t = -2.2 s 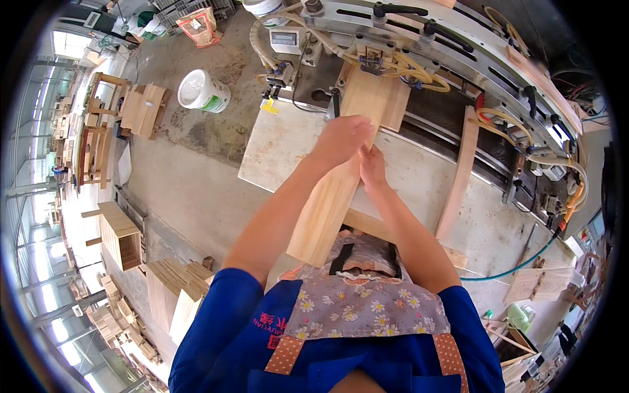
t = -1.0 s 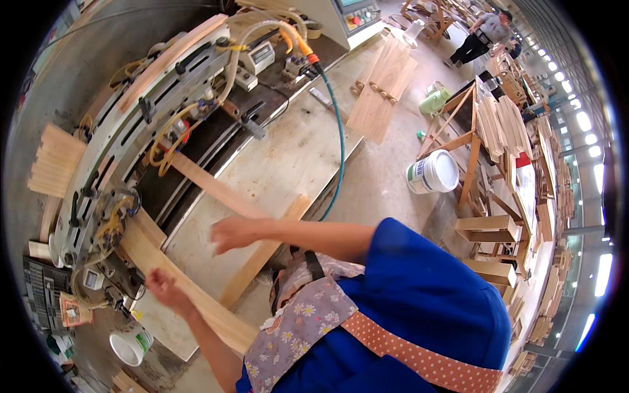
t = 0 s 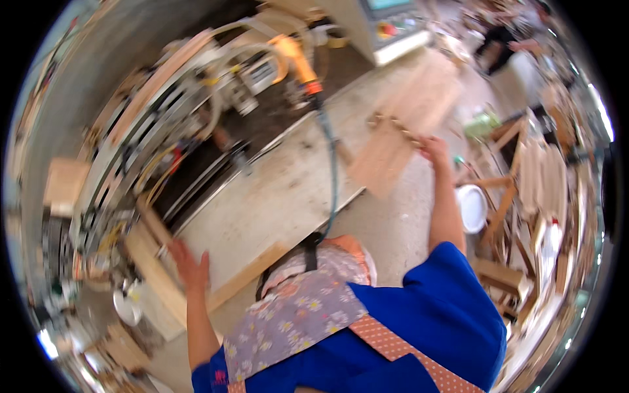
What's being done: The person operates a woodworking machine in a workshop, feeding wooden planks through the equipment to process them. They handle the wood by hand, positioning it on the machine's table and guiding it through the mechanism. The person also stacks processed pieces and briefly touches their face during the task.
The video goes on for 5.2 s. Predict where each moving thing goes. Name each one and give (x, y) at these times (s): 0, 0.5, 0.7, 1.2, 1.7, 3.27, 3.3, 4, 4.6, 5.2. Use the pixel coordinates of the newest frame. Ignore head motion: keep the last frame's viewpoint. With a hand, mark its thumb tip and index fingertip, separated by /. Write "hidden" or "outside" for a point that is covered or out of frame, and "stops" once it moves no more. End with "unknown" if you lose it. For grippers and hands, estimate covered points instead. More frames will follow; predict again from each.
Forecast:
wooden board with dovetailed end: (429, 98) (452, 101) (435, 66) (149, 11) (119, 54) (158, 58) (159, 58) (149, 66) (146, 66) (143, 67)
narrow reddish wood strip: (157, 84) (157, 84) (157, 84) (157, 84) (157, 84) (157, 84) (156, 89) (53, 126) (95, 87) (106, 92)
left hand: (206, 253)/(181, 238) (218, 224)/(189, 199) (229, 198)/(191, 150) (90, 66)/(85, 52) (93, 65)/(95, 63) (139, 96)/(134, 98) (140, 106)/(133, 107) unknown
right hand: (421, 137)/(423, 140) (460, 140)/(459, 134) (454, 149)/(449, 117) outside (107, 50)/(115, 43) (140, 26)/(144, 38) (141, 25)/(145, 39) (132, 32)/(140, 45) (132, 31)/(140, 48) (134, 31)/(136, 38)

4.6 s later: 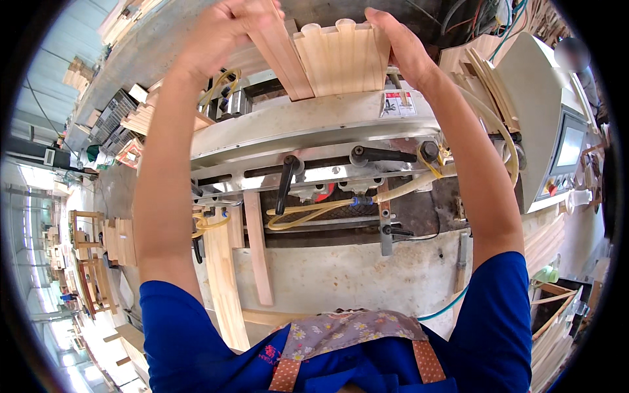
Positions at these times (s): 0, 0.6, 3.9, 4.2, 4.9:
wooden board with dovetailed end: (342, 60) (336, 57) outside outside (295, 19)
narrow reddish wood strip: (278, 51) (276, 58) outside (278, 33) (270, 41)
left hand: (269, 19)/(275, 8) (312, 84)/(310, 73) outside (292, 22)/(299, 15) (289, 9)/(272, 7)
right hand: (369, 13)/(354, 37) (370, 15)/(353, 19) unknown

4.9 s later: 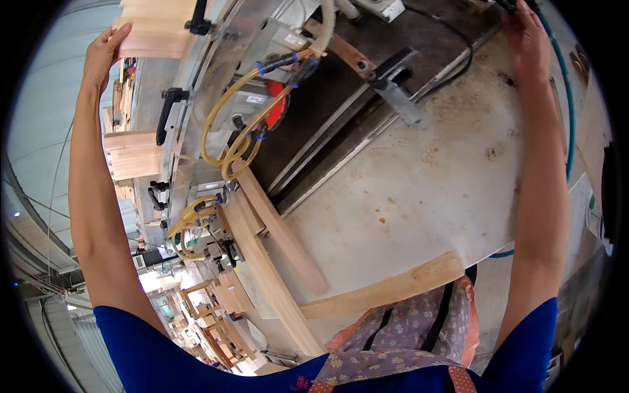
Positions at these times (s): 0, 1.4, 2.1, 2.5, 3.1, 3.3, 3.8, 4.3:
wooden board with dovetailed end: (157, 22) (163, 9) stops
wide wood-grain plank: hidden hidden hidden (538, 340) (456, 279) (444, 265) (436, 210) (418, 204)
left hand: (130, 25)/(130, 33) (116, 53)/(111, 47) unknown

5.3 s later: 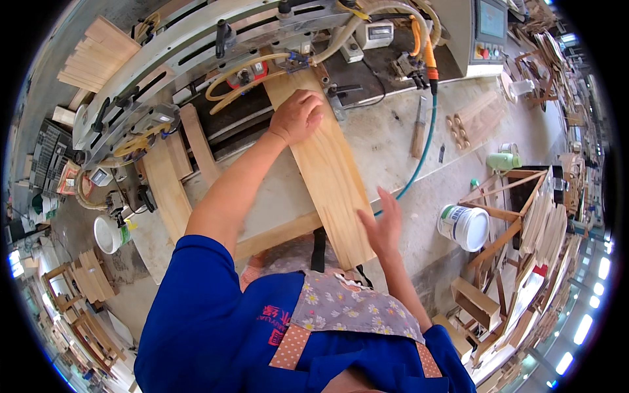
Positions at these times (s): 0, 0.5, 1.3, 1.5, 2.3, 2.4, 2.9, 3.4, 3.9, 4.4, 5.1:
narrow pinkish wood strip: (200, 149) (200, 149) (280, 139) (271, 125) stops
wide wood-grain plank: (324, 162) (325, 159) (320, 151) (320, 152) (321, 155) (319, 153) (322, 161) (319, 167) (325, 169) (321, 163) (308, 167)
left hand: (319, 115)/(319, 105) (304, 132)/(300, 112) (277, 112)/(269, 93) (287, 156)/(272, 118) (297, 167)/(293, 164) (305, 161)/(308, 171) (305, 153)/(305, 159) (303, 159)/(304, 161) (307, 162)/(290, 155) (348, 167)/(327, 145) (327, 182)/(310, 153)
right hand: (361, 213)/(380, 189) (313, 188)/(327, 150) (312, 185)/(327, 147) unknown

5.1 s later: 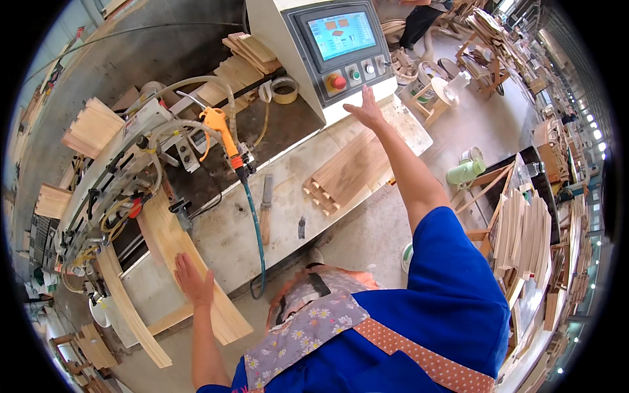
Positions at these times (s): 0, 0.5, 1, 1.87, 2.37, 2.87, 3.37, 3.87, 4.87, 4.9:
wide wood-grain plank: (187, 265) (182, 266) (184, 257) (194, 265) (197, 267) (192, 268) (200, 268) (190, 273) hidden hidden
left hand: (209, 274)/(184, 255) (207, 276)/(182, 256) (204, 267)/(180, 251) (218, 271)/(196, 255) (222, 273)/(200, 256) (216, 273)/(193, 258) (227, 276)/(204, 258) (219, 281)/(194, 265) unknown
right hand: (343, 106)/(366, 85) (344, 96)/(352, 75) (382, 253)/(381, 259) unknown

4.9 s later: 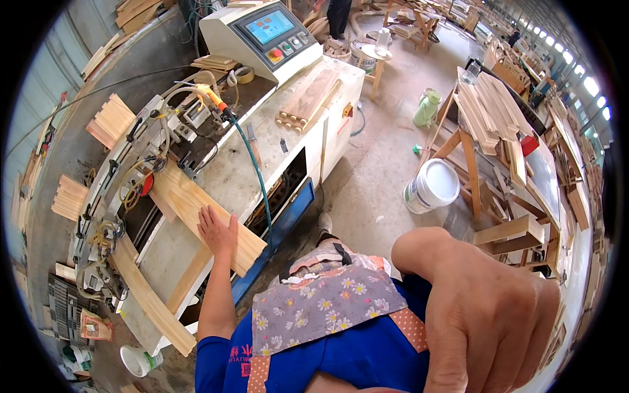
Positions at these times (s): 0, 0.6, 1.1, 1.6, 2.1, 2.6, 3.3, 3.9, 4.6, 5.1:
right hand: outside/(503, 347) (520, 380)/(540, 318) (490, 387)/(517, 332) outside/(494, 365) (530, 372)/(519, 347) unknown

